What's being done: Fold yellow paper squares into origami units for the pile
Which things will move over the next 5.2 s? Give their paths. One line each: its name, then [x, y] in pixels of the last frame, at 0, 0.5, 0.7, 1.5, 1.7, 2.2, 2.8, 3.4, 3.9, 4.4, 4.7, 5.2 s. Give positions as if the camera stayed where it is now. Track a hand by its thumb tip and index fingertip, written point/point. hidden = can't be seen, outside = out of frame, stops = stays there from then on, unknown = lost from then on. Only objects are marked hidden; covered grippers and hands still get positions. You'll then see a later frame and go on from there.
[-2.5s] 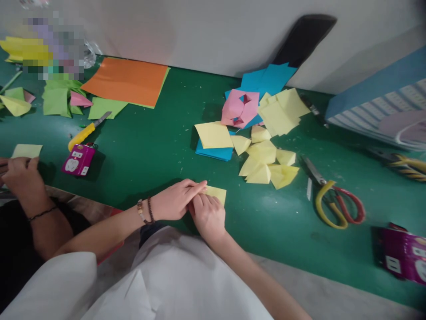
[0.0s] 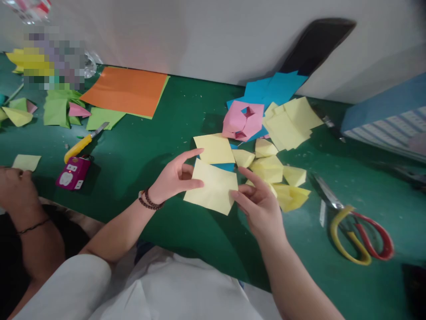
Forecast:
pale yellow origami paper square: [212, 187] [220, 176] [218, 177] [203, 196] [205, 196] [205, 192] stops
left hand: [206, 184]/[204, 151] [205, 184]/[202, 146] [207, 190]/[210, 157] [188, 187]/[194, 197] [193, 202]/[202, 205] [195, 202]/[200, 203] [196, 202]/[208, 203] [195, 202]/[206, 202] [194, 203]/[207, 203] [196, 206]/[208, 203] [192, 208]/[204, 205] [193, 209]/[206, 204]
right hand: [231, 189]/[237, 167] [233, 191]/[248, 167] [230, 193]/[246, 168] [218, 203]/[210, 206] [218, 206]/[210, 207] [213, 204]/[211, 204] [216, 200]/[217, 196] [216, 199]/[216, 198] [217, 198]/[216, 197] [211, 201]/[212, 205] [208, 204]/[211, 213] [200, 214]/[199, 217]

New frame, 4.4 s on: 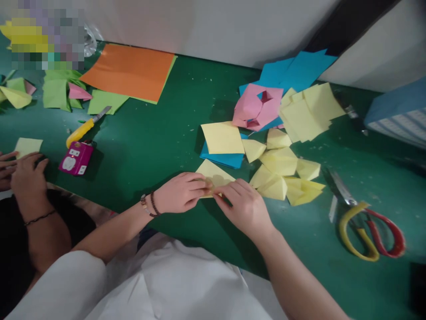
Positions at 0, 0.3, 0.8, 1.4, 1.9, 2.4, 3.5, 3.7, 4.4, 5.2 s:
left hand: [200, 196]/[213, 194] [196, 198]/[209, 196] [197, 199]/[211, 194] [201, 204]/[210, 197] [197, 218]/[204, 207] [196, 221]/[204, 206] [195, 224]/[206, 208] [195, 224]/[205, 208] [197, 225]/[213, 193] [197, 224]/[208, 205]
right hand: [217, 192]/[217, 195] [213, 194]/[216, 203] [205, 204]/[204, 207] [221, 193]/[221, 188] [224, 196]/[223, 190] [222, 194]/[222, 186] [213, 224]/[213, 217] [224, 218]/[226, 210] [220, 201]/[222, 202] [232, 203]/[226, 202]

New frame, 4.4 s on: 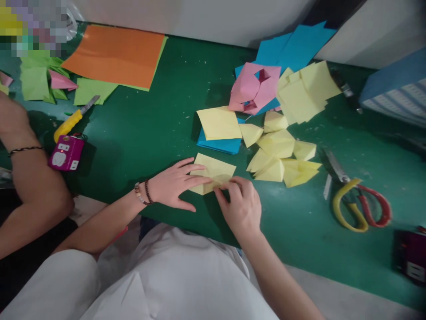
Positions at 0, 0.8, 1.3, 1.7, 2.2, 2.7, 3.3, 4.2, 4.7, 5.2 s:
left hand: [198, 212]/[213, 180] [197, 211]/[207, 192] [198, 215]/[208, 192] [197, 217]/[207, 195] [198, 216]/[213, 194] [198, 216]/[211, 196] stops
right hand: [220, 187]/[221, 188] [232, 188]/[226, 188] [227, 193]/[222, 193] [220, 181]/[219, 180] [219, 182]/[217, 183] [218, 181]/[217, 182] [218, 181]/[216, 181] [219, 180]/[216, 181] [225, 185]/[220, 181] [216, 192]/[218, 196]

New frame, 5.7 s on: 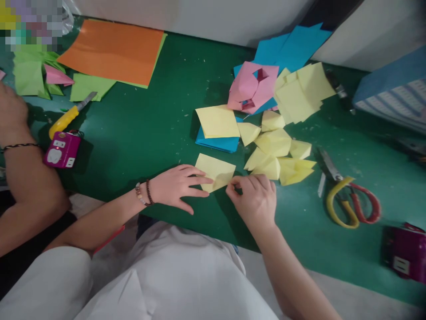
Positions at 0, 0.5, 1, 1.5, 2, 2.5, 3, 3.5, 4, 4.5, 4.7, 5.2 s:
pale yellow origami paper square: [213, 172] [213, 173] [214, 173] [215, 176] [216, 181] [216, 181] [215, 178] stops
left hand: [195, 213]/[207, 195] [196, 215]/[213, 182] [195, 214]/[204, 194] [196, 213]/[202, 191] [197, 209]/[205, 187] [199, 206]/[208, 182] [197, 210]/[201, 190] [197, 209]/[203, 190] stops
right hand: [234, 180]/[234, 186] [217, 187]/[220, 193] [239, 183]/[234, 177] [237, 187]/[226, 182] [227, 193]/[219, 190] [228, 196]/[215, 194] [222, 188]/[216, 185] [219, 186]/[213, 184] [219, 185]/[213, 183] [219, 184]/[212, 183] [222, 187]/[214, 182] [214, 211]/[210, 200]

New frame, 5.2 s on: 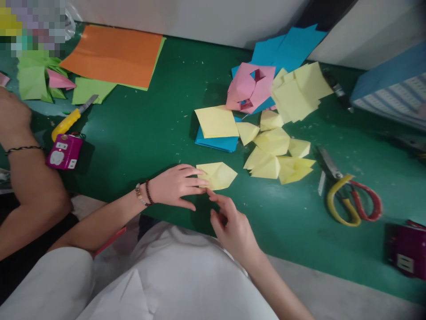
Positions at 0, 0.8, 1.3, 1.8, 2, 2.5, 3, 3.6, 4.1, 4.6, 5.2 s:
left hand: [198, 211]/[205, 192] [198, 211]/[213, 181] [197, 210]/[206, 192] [199, 200]/[201, 188] [201, 192]/[197, 187] [199, 200]/[198, 192] [197, 208]/[199, 194] [198, 210]/[205, 195] stops
right hand: [214, 210]/[210, 200] [211, 189]/[212, 194] [234, 188]/[229, 181] [230, 194]/[223, 186] [231, 197]/[221, 193] [225, 193]/[220, 194] [218, 184]/[215, 183] stops

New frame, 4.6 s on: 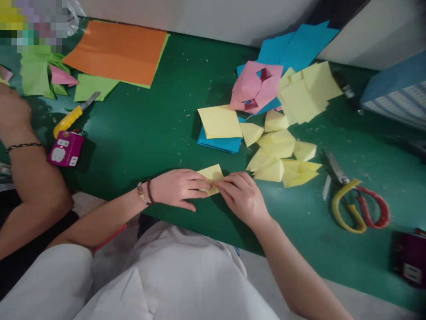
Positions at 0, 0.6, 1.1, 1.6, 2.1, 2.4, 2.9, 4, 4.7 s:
left hand: [198, 211]/[208, 195] [197, 210]/[207, 197] [198, 211]/[214, 185] [198, 212]/[212, 186] [197, 211]/[208, 198] [196, 212]/[207, 198] [197, 211]/[205, 199] [203, 193]/[211, 177] [210, 172]/[212, 161]
right hand: [220, 186]/[213, 183] [220, 186]/[213, 183] [219, 188]/[216, 188] [207, 195]/[211, 202] [218, 210]/[216, 211] [219, 209]/[217, 209] [238, 205]/[238, 203] [221, 186]/[224, 186] [222, 172]/[224, 169]

